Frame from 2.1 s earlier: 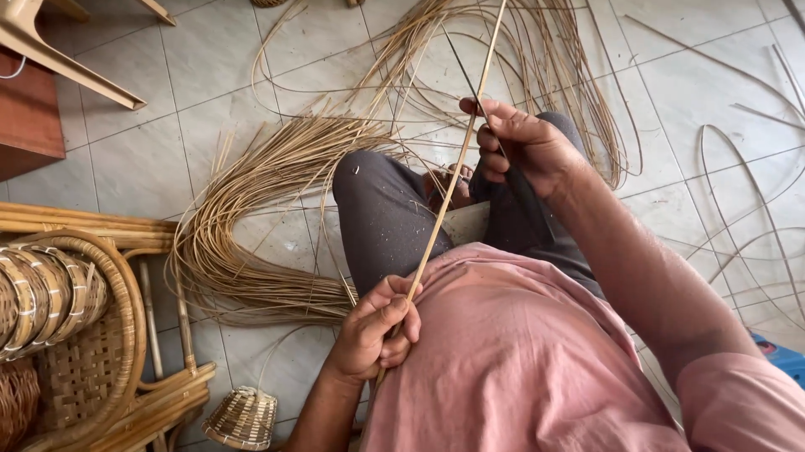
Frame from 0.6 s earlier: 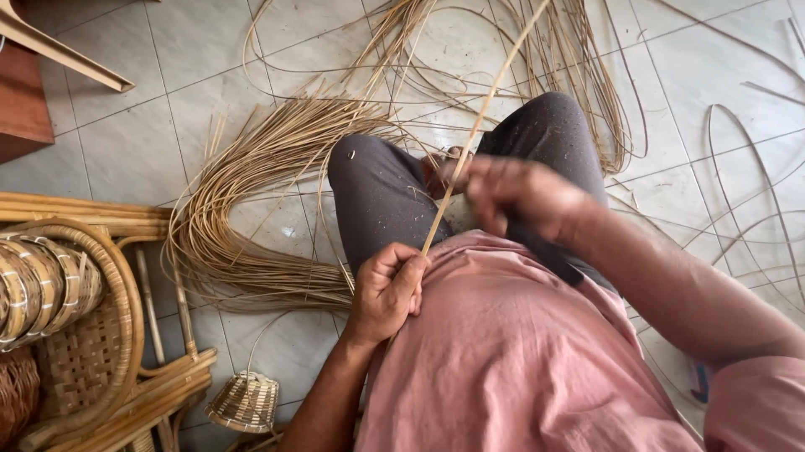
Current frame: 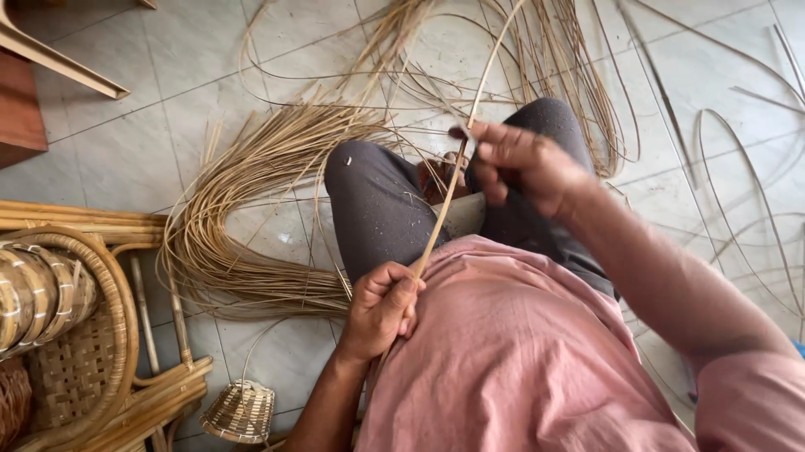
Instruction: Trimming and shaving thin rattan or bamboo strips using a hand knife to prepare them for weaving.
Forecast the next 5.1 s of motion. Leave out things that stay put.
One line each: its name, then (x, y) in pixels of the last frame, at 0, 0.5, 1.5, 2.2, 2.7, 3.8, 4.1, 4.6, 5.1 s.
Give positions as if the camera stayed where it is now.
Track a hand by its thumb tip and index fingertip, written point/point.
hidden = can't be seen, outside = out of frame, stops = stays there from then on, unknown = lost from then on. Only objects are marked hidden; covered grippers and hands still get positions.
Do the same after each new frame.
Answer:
black-handled knife: (484, 153) (477, 175) (469, 216) (452, 210) (511, 153) (497, 185) (476, 190) (449, 223) (473, 213)
long thin rattan strip: (458, 169) (440, 173) (455, 161) (452, 155) (431, 152) (434, 157) (419, 160) (449, 162) (447, 162)
left hand: (410, 281)/(420, 286) (408, 282)/(405, 254) (428, 230)/(440, 222) (437, 216)/(446, 227) (414, 224)/(434, 212) (406, 227)/(419, 214) (401, 218)/(414, 209) (426, 235)/(439, 235) (421, 235)/(435, 229)
right hand: (482, 147)/(467, 132) (462, 159)/(449, 146) (455, 210)/(437, 199) (447, 219)/(434, 199) (503, 147)/(490, 127) (485, 168)/(468, 152) (479, 201)/(466, 171) (450, 233)/(416, 203) (475, 224)/(443, 185)

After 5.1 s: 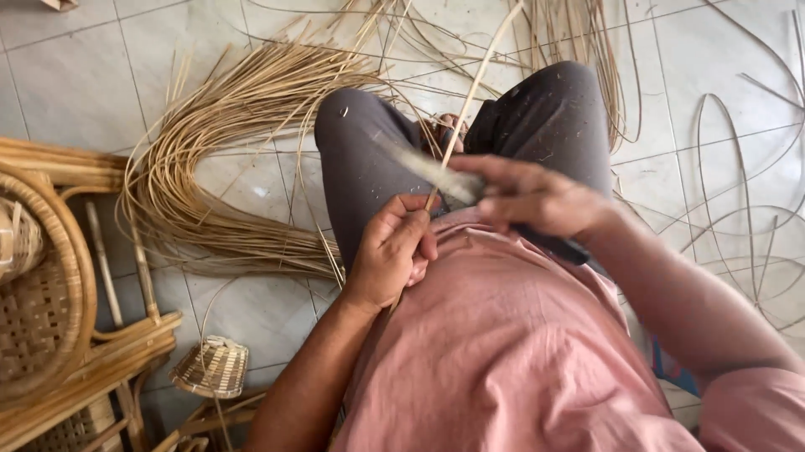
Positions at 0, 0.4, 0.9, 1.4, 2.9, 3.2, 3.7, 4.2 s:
black-handled knife: (478, 195) (481, 205) (506, 156) (508, 148) (497, 174) (493, 169) (559, 96) (515, 133)
long thin rattan strip: (455, 136) (475, 146) (472, 149) (478, 147) (460, 167) (460, 159) (480, 149) (475, 129)
left hand: (420, 214)/(435, 209) (427, 220)/(442, 213) (424, 233)/(440, 225) (427, 238)/(442, 232) (419, 254)/(427, 257) (418, 237)/(429, 237) (408, 271)/(420, 271) (411, 270)/(411, 233)
right hand: (480, 207)/(447, 162) (484, 206)/(443, 170) (506, 150)/(480, 134) (511, 143)/(490, 125) (480, 149)/(484, 155) (493, 166)/(470, 146) (554, 68)/(544, 39) (505, 106)/(492, 107)

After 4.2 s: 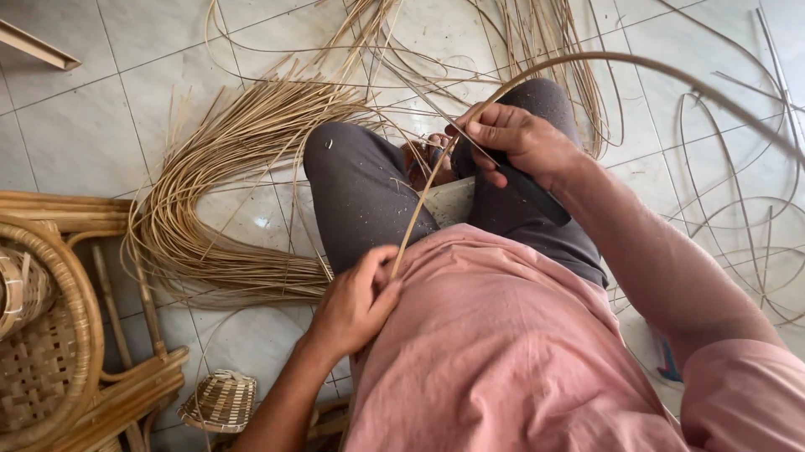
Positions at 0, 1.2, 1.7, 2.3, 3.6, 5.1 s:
black-handled knife: (484, 151) (503, 185) (550, 116) (495, 177) (479, 170) (471, 210)
long thin rattan strip: (447, 151) (471, 196) (492, 181) (460, 145) (473, 143) (477, 158)
left hand: (398, 289)/(395, 253) (349, 287)/(358, 296) (389, 285)/(398, 293) (436, 193)/(450, 197) (441, 231)/(452, 243) (454, 187)/(470, 221)
right hand: (471, 127)/(460, 129) (494, 155)/(476, 196) (554, 98)/(529, 144) (493, 170)/(469, 159) (483, 189)/(465, 161) (472, 228)/(473, 220)

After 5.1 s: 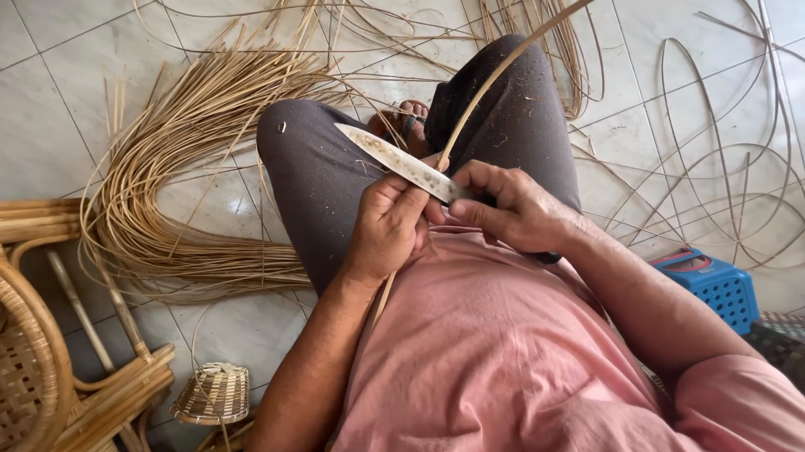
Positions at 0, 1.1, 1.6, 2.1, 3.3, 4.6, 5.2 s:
black-handled knife: (450, 192) (498, 137) (463, 193) (533, 69) (501, 128) (515, 103) (472, 122)
long thin rattan strip: (454, 136) (459, 138) (444, 133) (482, 118) (465, 131) (474, 115) (480, 90)
left hand: (429, 173)/(449, 209) (425, 197)/(444, 179) (420, 179)/(437, 165) (422, 217)/(440, 208) (411, 228)/(422, 220) (423, 233)/(411, 253) (460, 128)/(456, 156)
right hand: (453, 213)/(453, 203) (503, 130)/(469, 84) (474, 191)/(434, 146) (543, 70)/(520, 25) (503, 113)/(484, 95) (515, 93)/(491, 72) (473, 141)/(464, 90)

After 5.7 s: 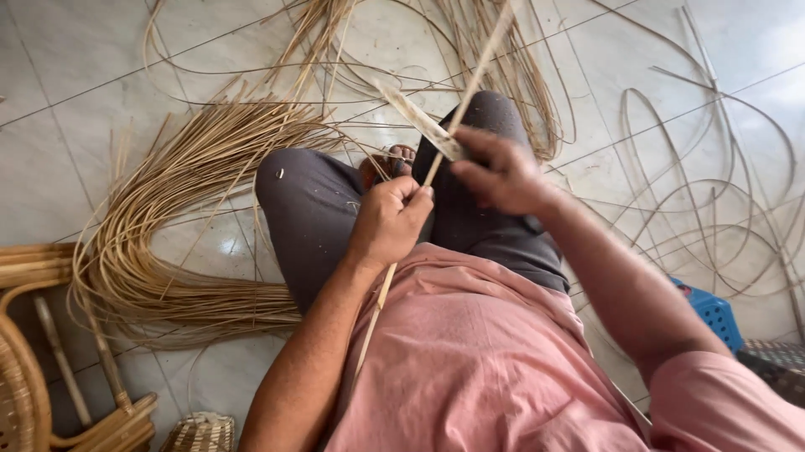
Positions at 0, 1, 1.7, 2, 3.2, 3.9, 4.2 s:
black-handled knife: (455, 153) (451, 168) (434, 207) (469, 163) (445, 175) (485, 152) (551, 87)
long thin rattan strip: (440, 153) (435, 170) (429, 172) (426, 177) (422, 182) (433, 184) (434, 174)
left hand: (426, 192)/(423, 216) (417, 211)/(420, 228) (410, 225)/(415, 243) (407, 226)/(412, 243) (404, 241)/(406, 258) (404, 246)/(407, 264) (402, 247)/(403, 266)
right hand: (459, 170)/(456, 136) (445, 192)/(448, 160) (427, 227)/(446, 214) (457, 183)/(477, 150) (442, 189)/(455, 166) (473, 168)/(484, 162) (554, 94)/(547, 104)

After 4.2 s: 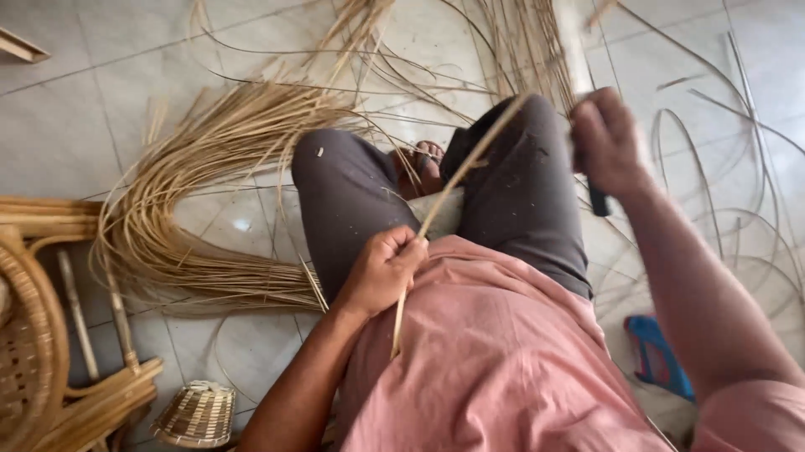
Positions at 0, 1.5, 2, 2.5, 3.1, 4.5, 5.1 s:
black-handled knife: (582, 98) (642, 87) (517, 149) (517, 144) (624, 93) (514, 160) (591, 126)
long thin rattan strip: (460, 173) (467, 163) (482, 167) (474, 161) (398, 159) (439, 177) (488, 155)
left hand: (421, 242)/(421, 262) (418, 248)/(414, 265) (423, 246)/(427, 261) (414, 248)/(419, 264) (380, 236)/(383, 257) (397, 258)/(395, 281) (394, 284)/(390, 304)
right hand: (585, 105)/(576, 115) (610, 91)/(606, 100) (486, 169)/(486, 186) (491, 152)/(492, 173) (660, 68)/(587, 85) (516, 157)/(484, 127) (590, 115)/(547, 77)

